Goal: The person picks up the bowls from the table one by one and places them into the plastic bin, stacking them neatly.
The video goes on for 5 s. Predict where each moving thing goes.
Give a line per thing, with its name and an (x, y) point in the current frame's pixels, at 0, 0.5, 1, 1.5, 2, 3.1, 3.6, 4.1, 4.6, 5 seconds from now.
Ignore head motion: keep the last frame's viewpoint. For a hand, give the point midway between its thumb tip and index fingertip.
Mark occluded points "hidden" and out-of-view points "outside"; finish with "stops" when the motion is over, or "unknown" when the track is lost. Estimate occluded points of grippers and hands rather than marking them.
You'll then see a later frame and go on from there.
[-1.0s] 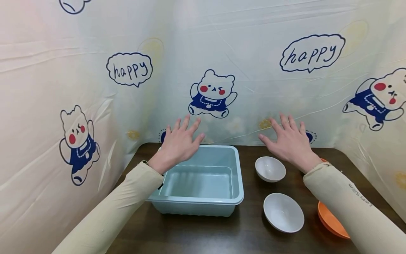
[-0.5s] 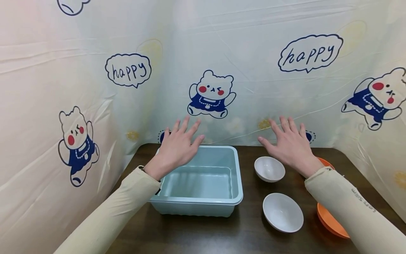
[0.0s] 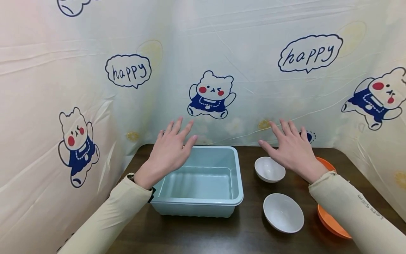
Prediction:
left hand: (189, 129) (181, 134) (176, 137) (170, 139) (164, 143) (148, 155) (146, 159) (144, 164) (143, 168) (144, 170)
right hand: (260, 132) (263, 135) (264, 140) (263, 145) (265, 150) (266, 167) (268, 174) (269, 181) (271, 187) (273, 193)

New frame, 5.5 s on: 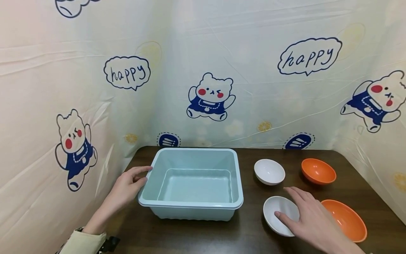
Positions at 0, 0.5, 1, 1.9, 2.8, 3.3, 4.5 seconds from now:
larger white bowl: (283, 216) (283, 216) (283, 216) (283, 215) (282, 212) (283, 211) (283, 204)
right hand: (274, 201) (275, 203) (276, 214) (275, 214) (279, 212) (279, 212) (279, 203)

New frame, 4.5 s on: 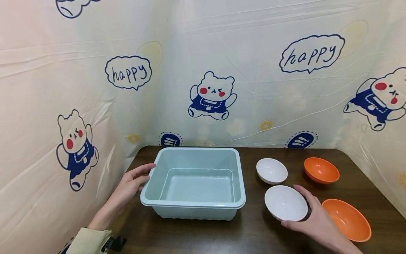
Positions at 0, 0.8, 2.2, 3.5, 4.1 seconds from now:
larger white bowl: (286, 204) (285, 198) (284, 187) (267, 174) (255, 166)
right hand: (282, 203) (283, 196) (282, 185) (265, 170) (252, 163)

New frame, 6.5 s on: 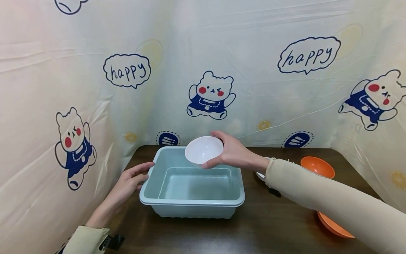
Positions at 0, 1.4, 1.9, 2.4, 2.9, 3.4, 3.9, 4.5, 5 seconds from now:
larger white bowl: (204, 151) (180, 154) (179, 154) (174, 159) (172, 162) (172, 167) (173, 170) (174, 172) (175, 173)
right hand: (200, 148) (177, 153) (175, 153) (170, 157) (169, 160) (168, 165) (169, 168) (171, 172) (172, 172)

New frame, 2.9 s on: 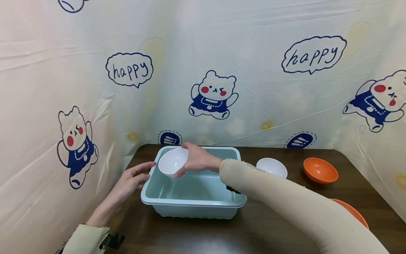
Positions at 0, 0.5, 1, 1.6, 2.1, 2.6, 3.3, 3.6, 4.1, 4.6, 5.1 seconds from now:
larger white bowl: (174, 162) (174, 166) (175, 170) (176, 172) (177, 173) (178, 174) (177, 175) (177, 176) stops
right hand: (170, 160) (170, 165) (171, 168) (173, 172) (174, 172) (175, 174) (174, 174) (175, 176) (175, 178) stops

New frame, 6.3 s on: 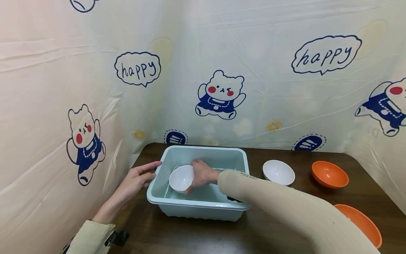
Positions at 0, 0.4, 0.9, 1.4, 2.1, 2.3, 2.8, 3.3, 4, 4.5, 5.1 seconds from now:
right hand: (181, 181) (182, 181) (181, 180) (181, 180) (181, 180) (181, 179) (183, 178) (184, 177) (188, 183) (197, 195) (213, 203)

